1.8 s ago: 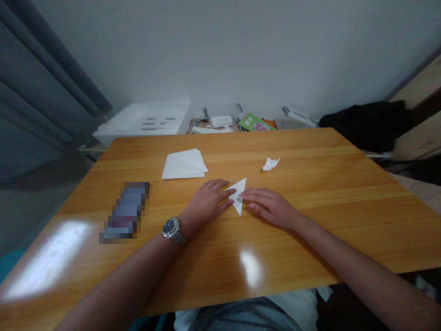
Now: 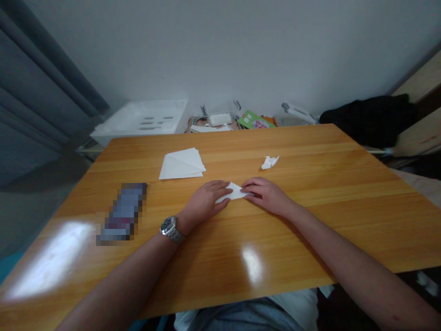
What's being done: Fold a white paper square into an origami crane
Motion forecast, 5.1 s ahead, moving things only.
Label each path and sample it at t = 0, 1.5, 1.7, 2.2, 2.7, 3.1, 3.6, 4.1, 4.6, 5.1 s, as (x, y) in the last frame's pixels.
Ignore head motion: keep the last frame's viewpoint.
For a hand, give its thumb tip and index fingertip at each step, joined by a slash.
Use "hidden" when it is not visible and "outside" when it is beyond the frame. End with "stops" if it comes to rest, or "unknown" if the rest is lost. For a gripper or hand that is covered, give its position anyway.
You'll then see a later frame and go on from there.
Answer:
folded white origami paper: (233, 192) (234, 193) (235, 193) (237, 187) (236, 185) (238, 183) (236, 181) (234, 190) stops
left hand: (229, 200)/(233, 192) (233, 201)/(234, 193) (233, 199)/(233, 193) (228, 192)/(228, 190) (228, 191)/(228, 190) (229, 191)/(229, 190) (230, 193)/(235, 189) (232, 198)/(231, 194) stops
right hand: (246, 196)/(240, 195) (247, 191)/(245, 193) (247, 190)/(245, 193) (249, 189)/(245, 182) (242, 199)/(235, 190) (240, 196)/(235, 190) (242, 192)/(237, 190) (242, 194)/(239, 195) (241, 195)/(237, 196) (243, 192)/(241, 193)

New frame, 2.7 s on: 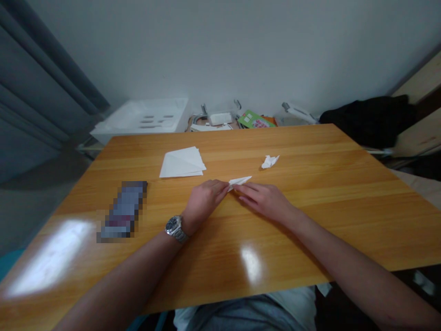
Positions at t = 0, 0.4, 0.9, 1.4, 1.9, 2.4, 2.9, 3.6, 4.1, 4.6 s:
folded white origami paper: (236, 184) (237, 182) (236, 179) (234, 188) (234, 191) (235, 191) (234, 194) (234, 191) (237, 194) (238, 192)
left hand: (228, 190)/(228, 188) (229, 189)/(229, 188) (230, 192)/(234, 188) (232, 197)/(231, 193) (231, 196)/(232, 195) (229, 196)/(230, 196) (228, 197)/(232, 194) (231, 196)/(231, 198) stops

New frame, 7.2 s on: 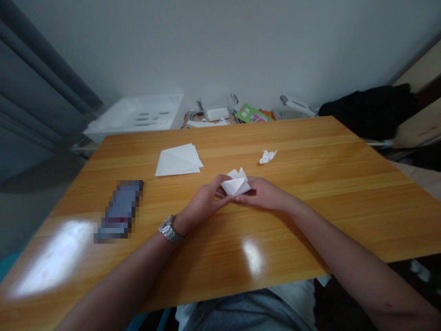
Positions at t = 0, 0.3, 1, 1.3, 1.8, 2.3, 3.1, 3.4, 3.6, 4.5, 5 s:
folded white origami paper: (236, 184) (234, 182) (235, 175) (236, 176) (238, 181) (235, 184) (233, 190) (233, 193) (233, 192) (240, 187) (230, 177)
left hand: (235, 199)/(232, 183) (234, 196)/(230, 182) (233, 189)/(229, 193) (232, 187)/(226, 193) (231, 190)/(225, 195) (227, 183)/(223, 187) (226, 183)/(223, 184) (226, 181)/(223, 183) (226, 181)/(221, 184) (233, 207)/(238, 199) (232, 202)/(235, 187)
right hand: (236, 200)/(233, 197) (236, 193)/(237, 186) (240, 179)/(250, 171) (239, 181)/(246, 163) (240, 179)/(244, 176) (236, 184)/(239, 183) (235, 189)/(238, 189) (235, 192)/(236, 191) (235, 188)/(236, 185) (242, 182)/(240, 178) (241, 184)/(235, 177)

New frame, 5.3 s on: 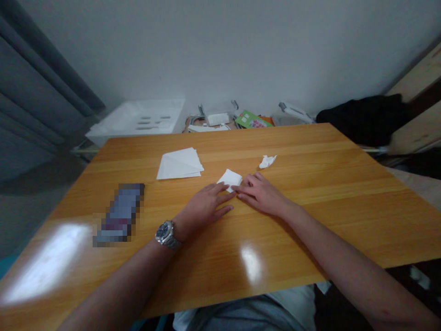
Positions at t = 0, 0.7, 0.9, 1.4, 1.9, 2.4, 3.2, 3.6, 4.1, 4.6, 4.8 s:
left hand: (231, 207)/(235, 194) (230, 207)/(235, 194) (230, 207)/(235, 194) (230, 206)/(235, 191) (220, 193)/(224, 185) (229, 204)/(233, 189) (231, 205)/(235, 191) (227, 198)/(226, 184) (227, 196)/(225, 183) (225, 195)/(228, 185) (229, 200)/(231, 187)
right hand: (239, 196)/(232, 190) (248, 187)/(241, 178) (248, 186)/(243, 176) (243, 197)/(233, 186) (242, 202)/(233, 189) (242, 202)/(233, 189) (248, 189)/(240, 180) (242, 207)/(233, 195) (238, 212)/(227, 198) (241, 201)/(233, 190) (241, 201)/(232, 190)

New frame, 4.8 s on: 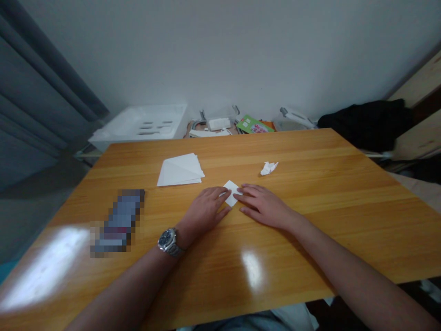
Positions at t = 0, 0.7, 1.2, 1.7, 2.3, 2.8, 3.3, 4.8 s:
folded white origami paper: (231, 193) (231, 198) (232, 199) (236, 199) (239, 198) (241, 200) stops
left hand: (230, 208)/(232, 193) (230, 208)/(231, 198) (231, 209)/(232, 198) (234, 212)/(237, 200) (236, 221)/(243, 209) (238, 222)/(246, 209) (240, 224)/(247, 208) (240, 225)/(248, 209)
right hand: (242, 209)/(233, 197) (245, 203)/(237, 196) (245, 202)/(238, 198) (245, 199)/(243, 200) (245, 195)/(244, 196) (246, 194)/(246, 196) stops

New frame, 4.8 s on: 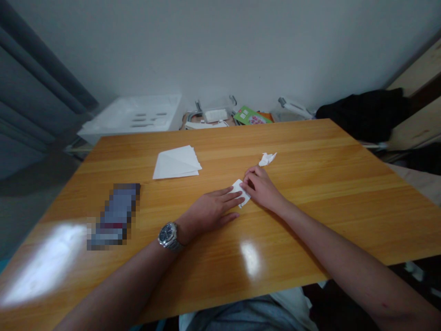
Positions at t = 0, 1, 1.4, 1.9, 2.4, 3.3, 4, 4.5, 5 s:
left hand: (238, 216)/(245, 201) (237, 227)/(244, 209) stops
right hand: (242, 183)/(246, 186) (244, 185)/(248, 186) (243, 185)/(248, 186) (244, 185)/(249, 186) (241, 194)/(248, 184) (248, 181)/(250, 182) (244, 199)/(249, 184) (248, 184)/(249, 182) (249, 182)/(249, 183)

